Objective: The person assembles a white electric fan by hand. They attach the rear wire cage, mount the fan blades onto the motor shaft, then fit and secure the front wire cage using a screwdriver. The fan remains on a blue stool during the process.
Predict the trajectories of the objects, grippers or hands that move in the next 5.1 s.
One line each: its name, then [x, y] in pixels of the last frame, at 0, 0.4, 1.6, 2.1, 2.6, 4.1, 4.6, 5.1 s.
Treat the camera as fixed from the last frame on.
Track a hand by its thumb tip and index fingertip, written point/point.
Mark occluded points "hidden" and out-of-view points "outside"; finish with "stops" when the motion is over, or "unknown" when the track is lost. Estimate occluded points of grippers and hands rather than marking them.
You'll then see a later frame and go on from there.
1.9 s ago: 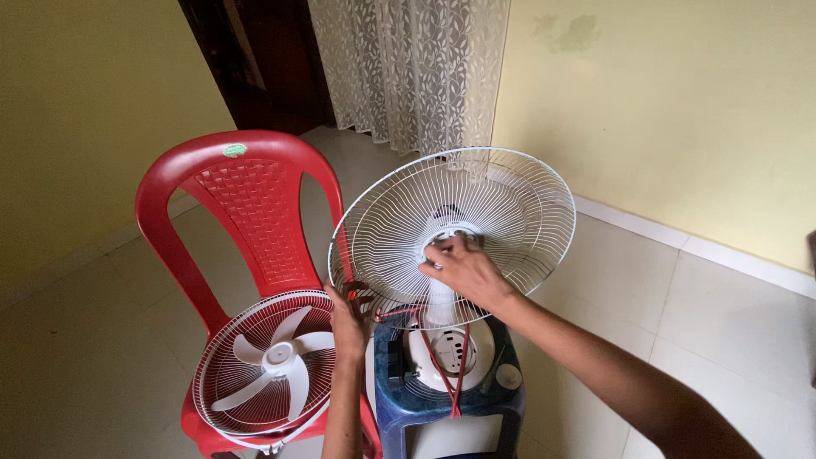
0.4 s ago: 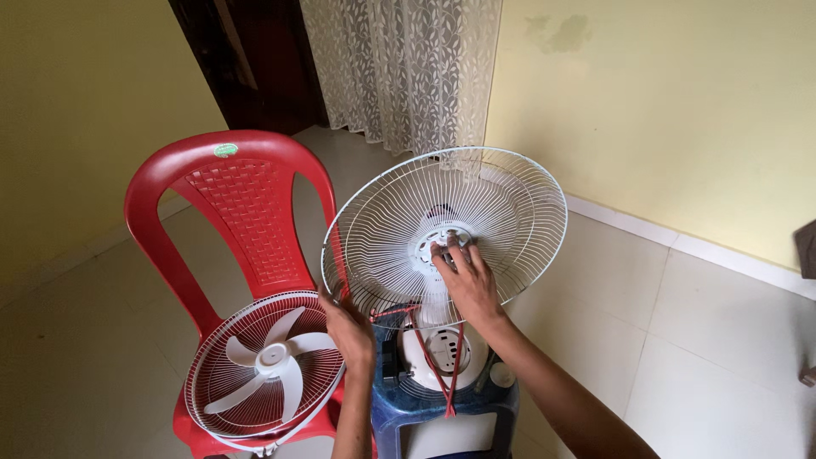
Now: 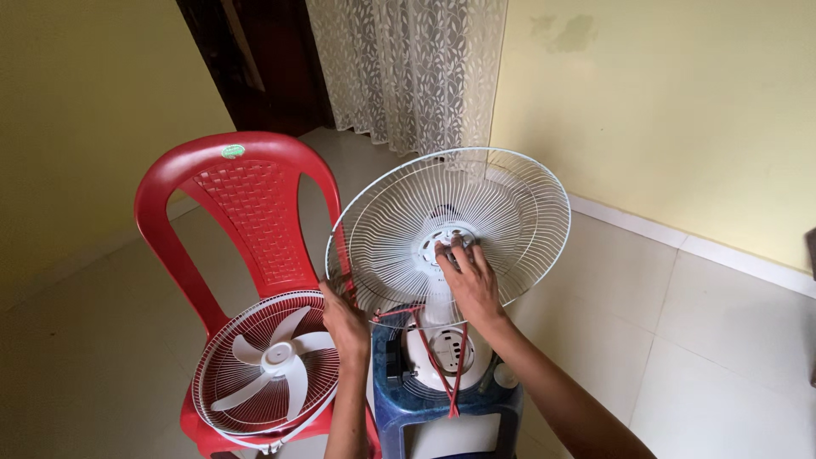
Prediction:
left hand: [359, 301]/[330, 279] [365, 305]/[336, 290] [425, 274]/[423, 244] [425, 270]/[422, 244] [429, 269]/[421, 243] stops
right hand: [453, 268]/[439, 247] [453, 270]/[437, 251] [444, 269]/[439, 247] [436, 260]/[451, 242] [437, 263]/[454, 245] [437, 260]/[452, 242] [439, 259]/[454, 244] [442, 273]/[448, 247]

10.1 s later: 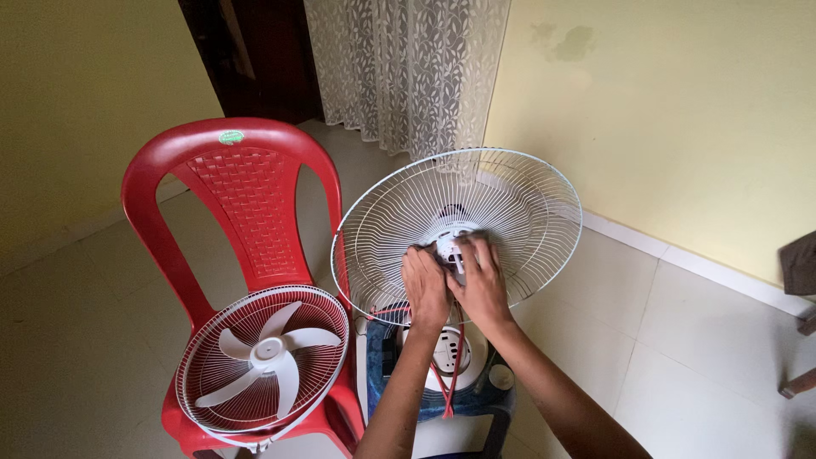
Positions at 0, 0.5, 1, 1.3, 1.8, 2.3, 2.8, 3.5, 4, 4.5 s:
left hand: [439, 270]/[431, 256] [439, 269]/[432, 255] [443, 272]/[432, 248] [372, 270]/[302, 282] [353, 258]/[356, 258] stops
right hand: [449, 275]/[464, 241] [452, 270]/[467, 237] [448, 264]/[453, 241] [448, 265]/[451, 246] [440, 261]/[469, 245] [440, 263]/[466, 249] [437, 272]/[471, 242] [451, 265]/[458, 237] [436, 270]/[454, 248] [442, 270]/[458, 246]

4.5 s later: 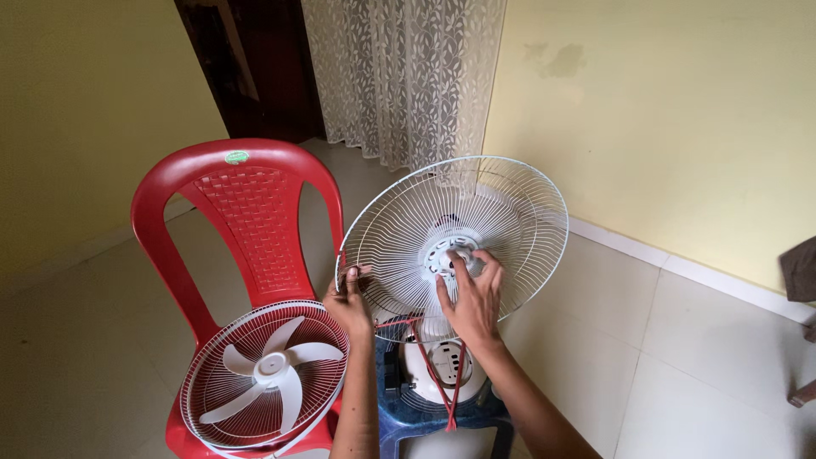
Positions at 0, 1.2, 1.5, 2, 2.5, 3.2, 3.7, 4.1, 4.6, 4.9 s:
left hand: [353, 268]/[354, 269] [353, 268]/[354, 268] [353, 269]/[354, 271] [353, 270]/[354, 270] [352, 265]/[352, 268] [352, 264]/[351, 264] [351, 261]/[342, 262] [403, 276]/[395, 267] [436, 281]/[427, 257] [437, 281]/[429, 257]

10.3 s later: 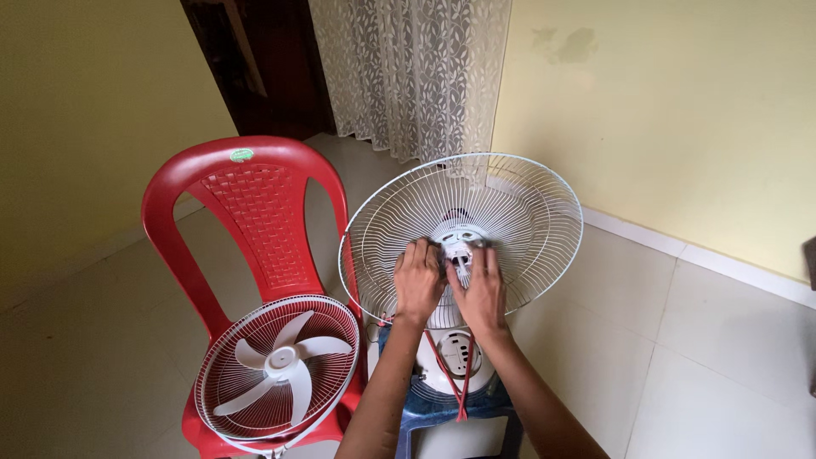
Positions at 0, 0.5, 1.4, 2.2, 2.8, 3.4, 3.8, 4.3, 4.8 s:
left hand: [441, 275]/[435, 250] [442, 275]/[435, 248] [441, 276]/[434, 251] [439, 277]/[434, 248] [438, 274]/[434, 252] [440, 271]/[436, 254] [439, 274]/[435, 255] [435, 276]/[431, 252] [339, 259]/[341, 250]

